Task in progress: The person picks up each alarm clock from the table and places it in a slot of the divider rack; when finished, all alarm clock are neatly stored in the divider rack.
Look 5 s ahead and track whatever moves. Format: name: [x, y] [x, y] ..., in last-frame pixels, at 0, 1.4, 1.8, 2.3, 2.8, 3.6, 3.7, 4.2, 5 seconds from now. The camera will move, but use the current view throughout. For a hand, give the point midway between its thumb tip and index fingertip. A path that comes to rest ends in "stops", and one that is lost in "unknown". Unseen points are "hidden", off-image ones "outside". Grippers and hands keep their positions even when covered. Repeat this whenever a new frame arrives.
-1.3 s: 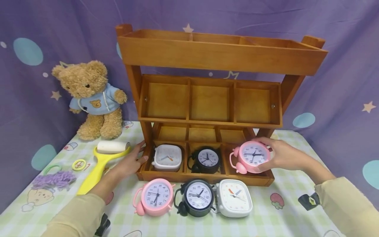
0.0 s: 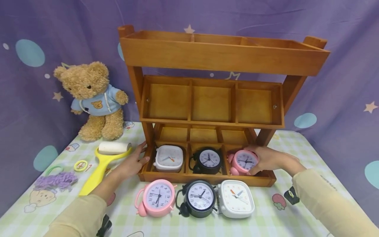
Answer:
right hand: [240, 165] [248, 167] [251, 178] [247, 190] [242, 196] [238, 200] [237, 200] [236, 201] [231, 202]

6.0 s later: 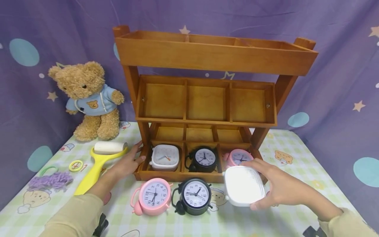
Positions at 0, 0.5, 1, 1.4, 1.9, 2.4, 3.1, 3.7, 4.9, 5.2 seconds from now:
white square alarm clock: [244, 186] [228, 170] [206, 156] [191, 131] [177, 106] [167, 99] [163, 98] [163, 102] stops
right hand: [240, 185] [225, 170] [202, 156] [188, 132] [174, 107] [163, 99] [159, 98] [158, 96] [171, 111] [182, 120]

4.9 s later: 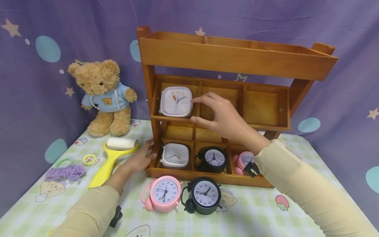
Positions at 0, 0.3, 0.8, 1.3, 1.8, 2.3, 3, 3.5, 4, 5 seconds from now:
black twin-bell alarm clock: [204, 195] [204, 195] [204, 195] [204, 195] [204, 195] [204, 195] [206, 195] [208, 198] [210, 199] [233, 162]
right hand: [187, 111] [197, 119] [207, 136] [214, 156] [213, 176] [209, 187] [203, 193] [205, 196] [204, 198] [228, 163]

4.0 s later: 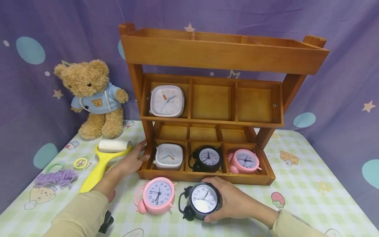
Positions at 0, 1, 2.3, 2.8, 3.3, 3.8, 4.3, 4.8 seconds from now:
black twin-bell alarm clock: [204, 200] [225, 162] [221, 103] [215, 102] [215, 102] [215, 104] stops
right hand: [198, 199] [220, 163] [216, 104] [209, 102] [211, 102] [210, 102] [208, 100] [202, 122]

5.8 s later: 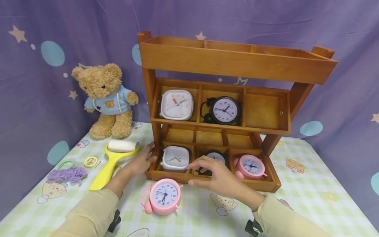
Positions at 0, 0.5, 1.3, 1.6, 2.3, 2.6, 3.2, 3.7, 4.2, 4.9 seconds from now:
pink twin-bell alarm clock: [164, 196] [164, 196] [164, 195] [163, 196] [163, 196] [166, 197] [178, 195] [198, 187] [227, 171] [261, 139]
right hand: [183, 176] [175, 187] [163, 194] [158, 196] [157, 197] [159, 197] [172, 195] [192, 188] [220, 173] [255, 141]

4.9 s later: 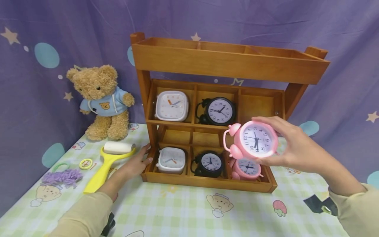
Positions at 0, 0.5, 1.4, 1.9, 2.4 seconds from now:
pink twin-bell alarm clock: [256, 140] [273, 118] [262, 112] [262, 115] [263, 115]
right hand: [249, 142] [267, 119] [254, 114] stops

